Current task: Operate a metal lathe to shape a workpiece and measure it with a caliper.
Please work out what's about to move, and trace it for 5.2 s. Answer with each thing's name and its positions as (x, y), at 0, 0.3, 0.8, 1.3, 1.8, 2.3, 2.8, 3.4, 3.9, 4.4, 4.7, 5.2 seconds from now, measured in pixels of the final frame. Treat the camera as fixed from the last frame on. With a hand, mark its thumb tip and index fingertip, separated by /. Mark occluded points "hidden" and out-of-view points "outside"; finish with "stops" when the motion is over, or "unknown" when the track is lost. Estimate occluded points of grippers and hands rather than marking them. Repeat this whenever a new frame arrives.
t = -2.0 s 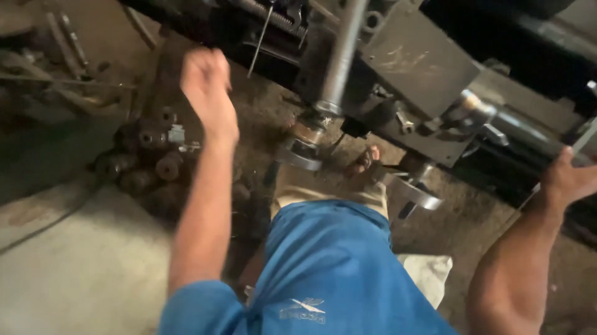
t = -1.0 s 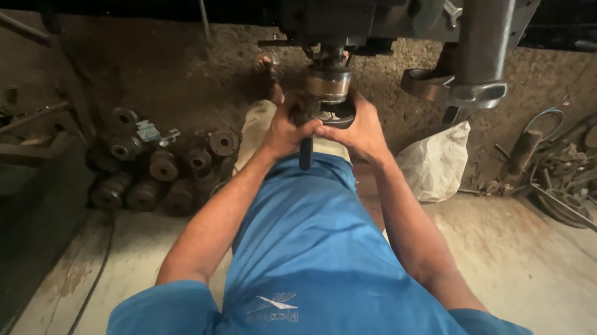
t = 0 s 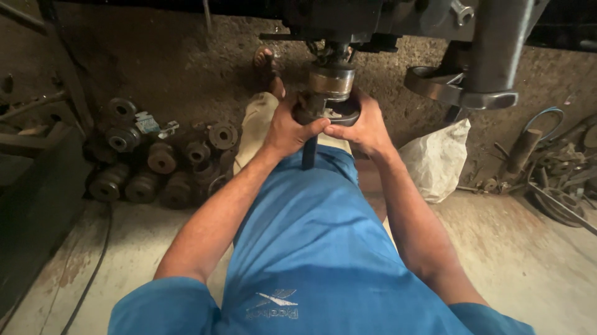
left hand: (328, 123)/(317, 93) (207, 51)/(165, 32) outside (312, 100)/(292, 97) outside outside outside outside outside outside outside outside
right hand: (325, 130)/(333, 94) (472, 61)/(506, 52) outside outside outside (591, 3)/outside outside outside (560, 18)/(548, 4) outside outside outside

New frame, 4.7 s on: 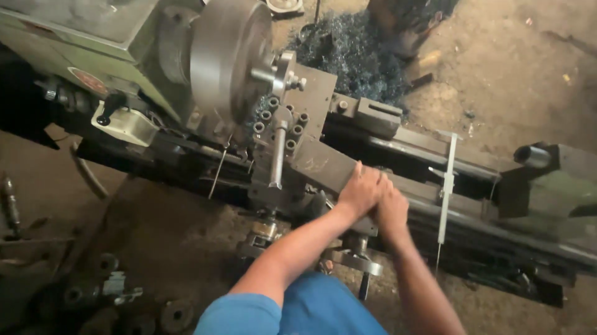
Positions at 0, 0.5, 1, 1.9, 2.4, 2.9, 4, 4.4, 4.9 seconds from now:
left hand: (374, 190)/(377, 179) (375, 185)/(375, 182) (370, 197)/(373, 190) (372, 187)/(372, 185) (372, 186)/(372, 181) (373, 190)/(374, 176) (370, 199)/(372, 190) (366, 202)/(369, 191) (374, 186)/(374, 182)
right hand: (370, 203)/(377, 189) (371, 204)/(376, 190) (373, 205)/(378, 203) (374, 203)/(378, 195) (367, 198)/(374, 190) (363, 202)/(373, 174) (373, 209)/(372, 193) (374, 209)/(375, 204) (372, 197)/(375, 193)

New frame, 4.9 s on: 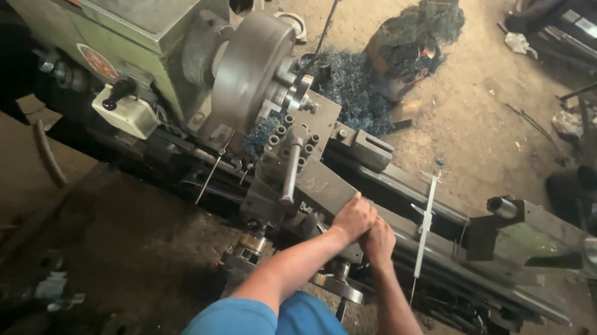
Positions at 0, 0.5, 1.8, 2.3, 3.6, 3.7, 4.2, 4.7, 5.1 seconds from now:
right hand: (366, 224)/(369, 220) (366, 225)/(373, 223) (365, 218)/(371, 205) (371, 221)/(373, 216) (363, 230)/(373, 216) (367, 233)/(373, 221) (360, 239)/(361, 228) (363, 228)/(365, 214) (364, 227)/(367, 222)

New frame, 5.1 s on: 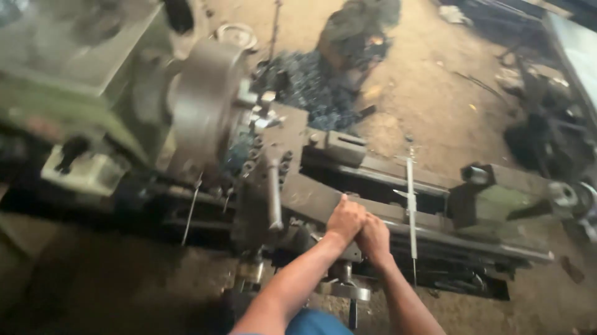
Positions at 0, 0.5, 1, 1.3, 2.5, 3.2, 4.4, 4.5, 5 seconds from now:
left hand: (361, 214)/(361, 212) (352, 215)/(353, 212) (354, 234)/(357, 212) (350, 219)/(352, 215) (353, 210)/(352, 206) (354, 215)/(353, 208) (351, 215)/(350, 213) (349, 219)/(348, 215) (353, 213)/(353, 208)
right hand: (357, 226)/(358, 220) (357, 225)/(360, 225) (354, 229)/(357, 221) (355, 227)/(360, 222) (353, 222)/(360, 205) (352, 226)/(356, 211) (356, 221)/(359, 219) (356, 224)/(360, 221) (352, 222)/(355, 220)

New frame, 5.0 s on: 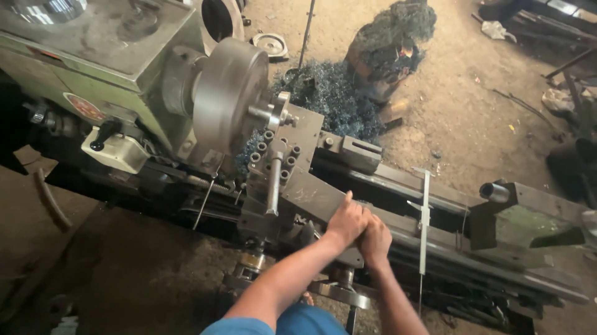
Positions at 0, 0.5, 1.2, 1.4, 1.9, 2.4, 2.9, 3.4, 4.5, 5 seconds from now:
right hand: (358, 227)/(361, 225) (359, 224)/(362, 222) (357, 233)/(368, 210) (362, 232)/(364, 217) (357, 236)/(363, 218) (355, 237)/(358, 225) (358, 235)/(361, 235) (360, 229)/(364, 223) (360, 221)/(363, 217) (363, 224)/(368, 207)

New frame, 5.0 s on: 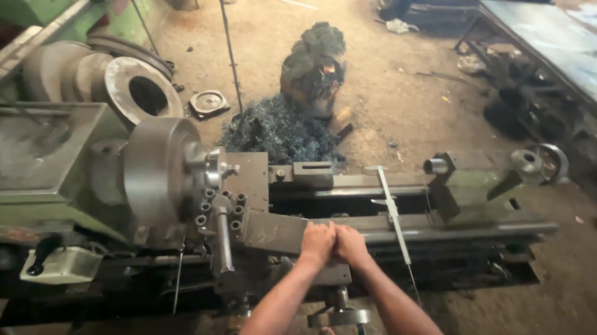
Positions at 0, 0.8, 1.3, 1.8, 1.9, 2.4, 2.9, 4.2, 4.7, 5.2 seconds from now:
left hand: (328, 236)/(330, 224) (329, 244)/(328, 232) (331, 238)/(330, 236) (330, 237)/(328, 236) (329, 238)/(329, 238) (330, 239)/(330, 238) (328, 242)/(328, 229) (331, 238)/(331, 228) (331, 241)/(331, 237) (328, 250)/(329, 230)
right hand: (334, 240)/(333, 221) (334, 248)/(332, 224) (335, 253)/(337, 250) (335, 248)/(336, 241) (338, 246)/(338, 242) (335, 247)/(340, 241) (329, 240)/(330, 236) (339, 249)/(342, 246) (331, 255)/(329, 252) (329, 249)/(330, 242)

